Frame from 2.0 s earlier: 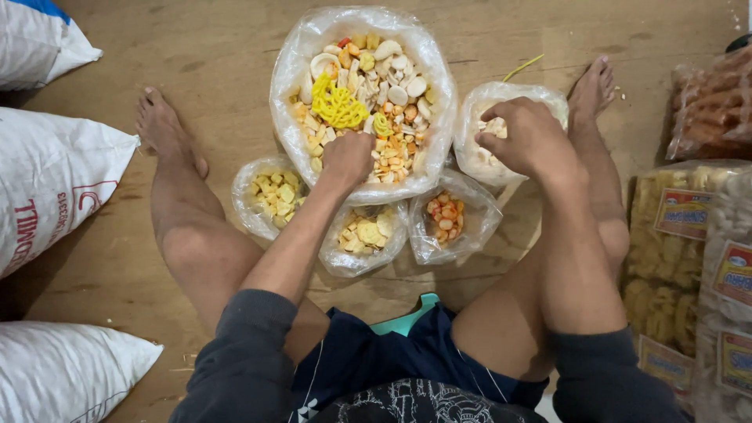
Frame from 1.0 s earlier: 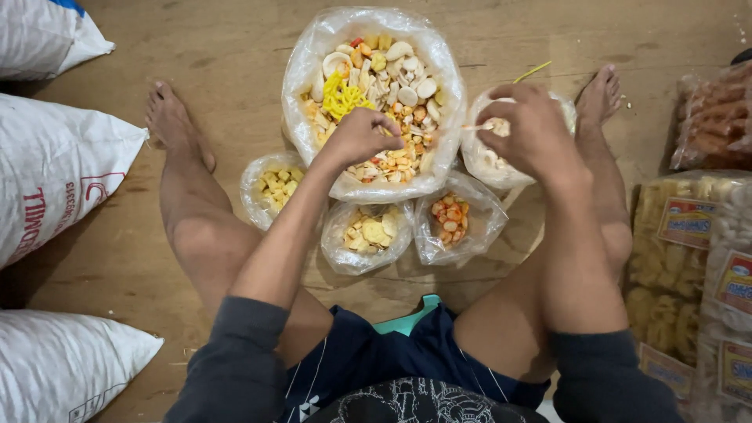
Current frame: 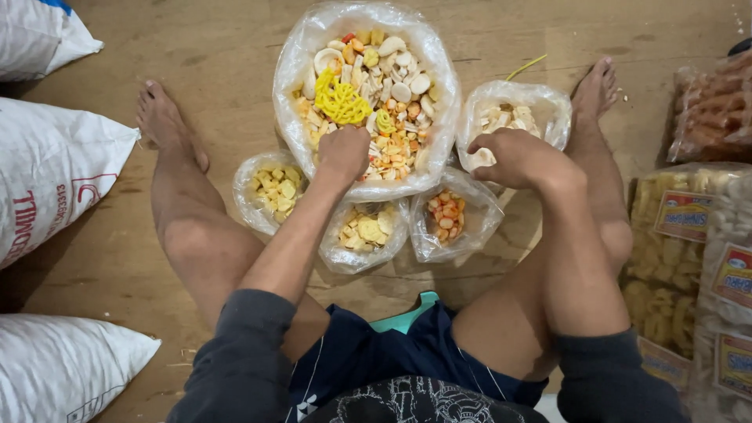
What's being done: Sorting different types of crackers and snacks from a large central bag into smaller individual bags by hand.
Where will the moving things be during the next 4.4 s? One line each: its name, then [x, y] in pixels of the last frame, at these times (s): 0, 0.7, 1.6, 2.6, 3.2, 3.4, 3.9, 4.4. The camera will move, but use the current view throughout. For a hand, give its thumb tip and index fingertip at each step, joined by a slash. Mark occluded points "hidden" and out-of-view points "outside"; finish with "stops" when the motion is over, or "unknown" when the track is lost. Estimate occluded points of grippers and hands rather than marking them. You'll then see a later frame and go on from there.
left hand: [358, 159]/[358, 157] [415, 165]/[415, 163] [372, 169]/[372, 164] [399, 169]/[387, 160] [369, 164]/[369, 159] [355, 162]/[350, 154] [338, 163]/[326, 156] [358, 158]/[355, 152]
right hand: [473, 173]/[472, 155] [431, 167]/[427, 150] [447, 192]/[444, 179] [433, 176]/[428, 155] [391, 210]/[382, 188] [388, 173]/[386, 165] [372, 175]/[374, 166] [378, 158]/[378, 150]

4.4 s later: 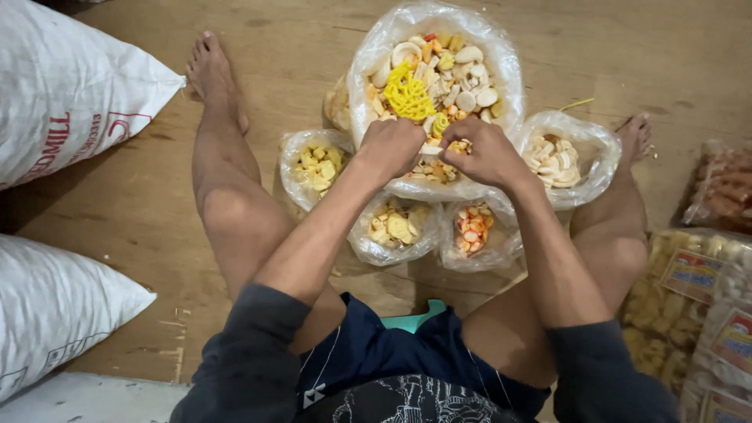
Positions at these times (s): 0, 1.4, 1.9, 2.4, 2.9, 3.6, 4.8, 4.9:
left hand: [412, 153]/[409, 147] [431, 171]/[428, 164] [439, 175]/[435, 171] [475, 162]/[465, 159] [466, 148]/[458, 145] [388, 155]/[388, 153] [421, 181]/[417, 175] [412, 183]/[412, 176]
right hand: [440, 157]/[441, 149] [524, 171]/[530, 160] [521, 172]/[527, 160] [482, 175]/[478, 146] [461, 160]/[459, 142] [438, 227]/[431, 199] [425, 187]/[427, 176] [426, 194]/[427, 187]

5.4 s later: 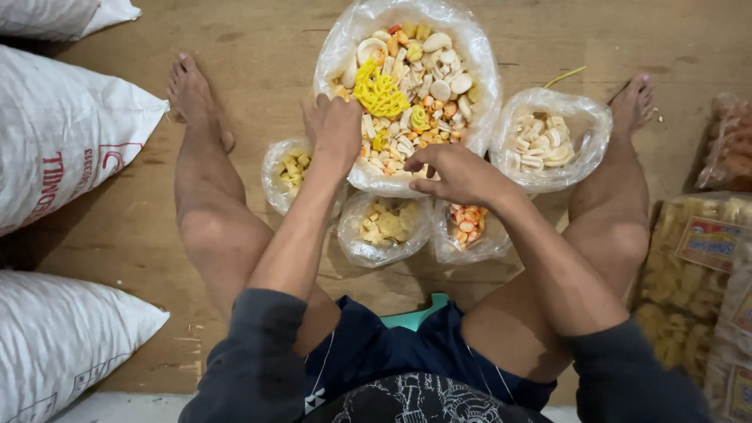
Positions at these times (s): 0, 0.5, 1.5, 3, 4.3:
left hand: [348, 129]/[350, 126] [355, 132]/[353, 127] [359, 121]/[359, 121] [392, 139]/[382, 131] [402, 137]/[404, 144]
right hand: [412, 187]/[411, 171] [415, 178]/[411, 164] [408, 199]/[402, 179] [429, 173]/[426, 151] [534, 169]/[546, 142]

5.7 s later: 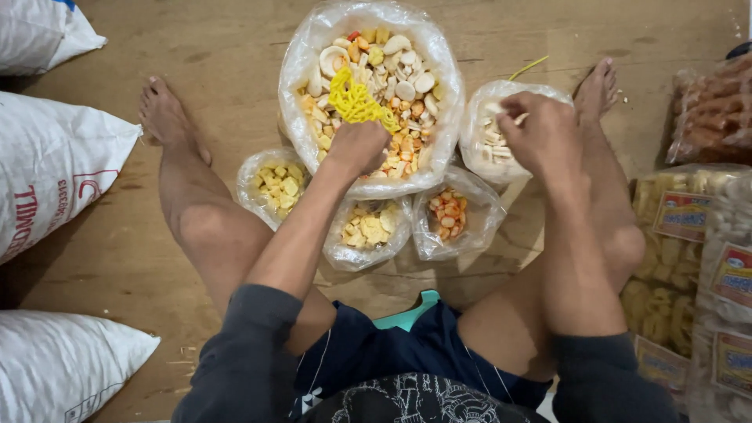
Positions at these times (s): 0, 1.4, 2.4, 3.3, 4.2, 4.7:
left hand: [380, 156]/[381, 153] [396, 154]/[395, 152] [432, 158]/[432, 146] [402, 149]/[389, 148] [435, 167]/[430, 168] [401, 163]/[397, 162]
right hand: [498, 125]/[500, 111] [438, 155]/[439, 151] [439, 153]/[435, 136] [483, 148]/[484, 127] [436, 172]/[441, 168] [448, 189]/[448, 176]

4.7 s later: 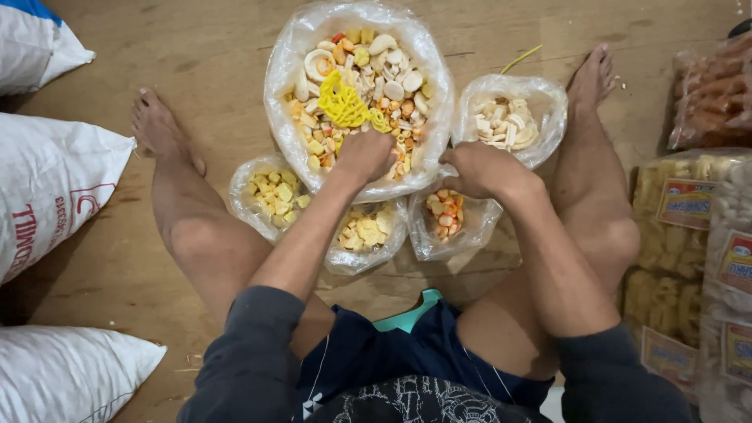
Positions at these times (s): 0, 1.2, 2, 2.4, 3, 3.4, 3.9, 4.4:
left hand: [393, 160]/[390, 159] [423, 182]/[421, 173] [316, 150]/[321, 152] [317, 141]/[323, 142] [315, 129]/[323, 131] [336, 145]/[326, 130] [272, 207]/[264, 186] [304, 188]/[293, 173]
right hand: [440, 185]/[440, 171] [430, 178]/[432, 174] [409, 175]/[412, 163] [409, 159]/[408, 149] [434, 172]/[435, 153] [403, 178]/[403, 157] [405, 162]/[399, 152] [387, 161]/[384, 150]

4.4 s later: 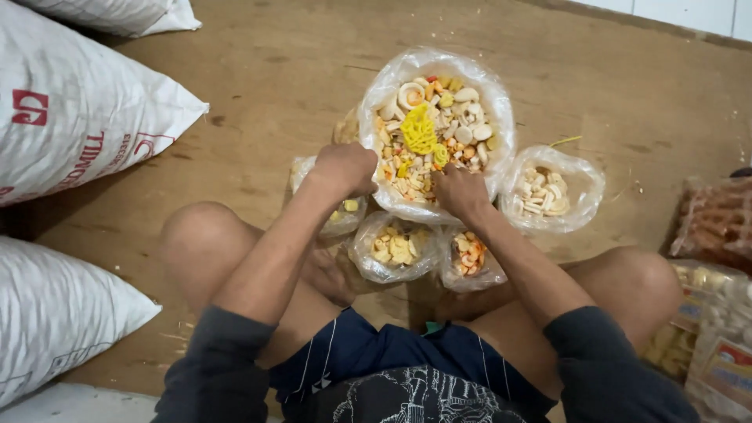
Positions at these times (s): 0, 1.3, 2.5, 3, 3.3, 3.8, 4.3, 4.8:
left hand: [374, 189]/[364, 174] [381, 185]/[387, 156] [392, 183]/[392, 168] [420, 204]/[412, 195] [398, 232]/[397, 218] [393, 207]/[387, 194] [389, 201]/[382, 190] [388, 199]/[382, 186]
right hand: [438, 190]/[437, 180] [462, 180]/[460, 167] [442, 179]/[450, 183] [439, 174]/[435, 178] [463, 177]/[461, 175] [455, 177]/[460, 178] stops

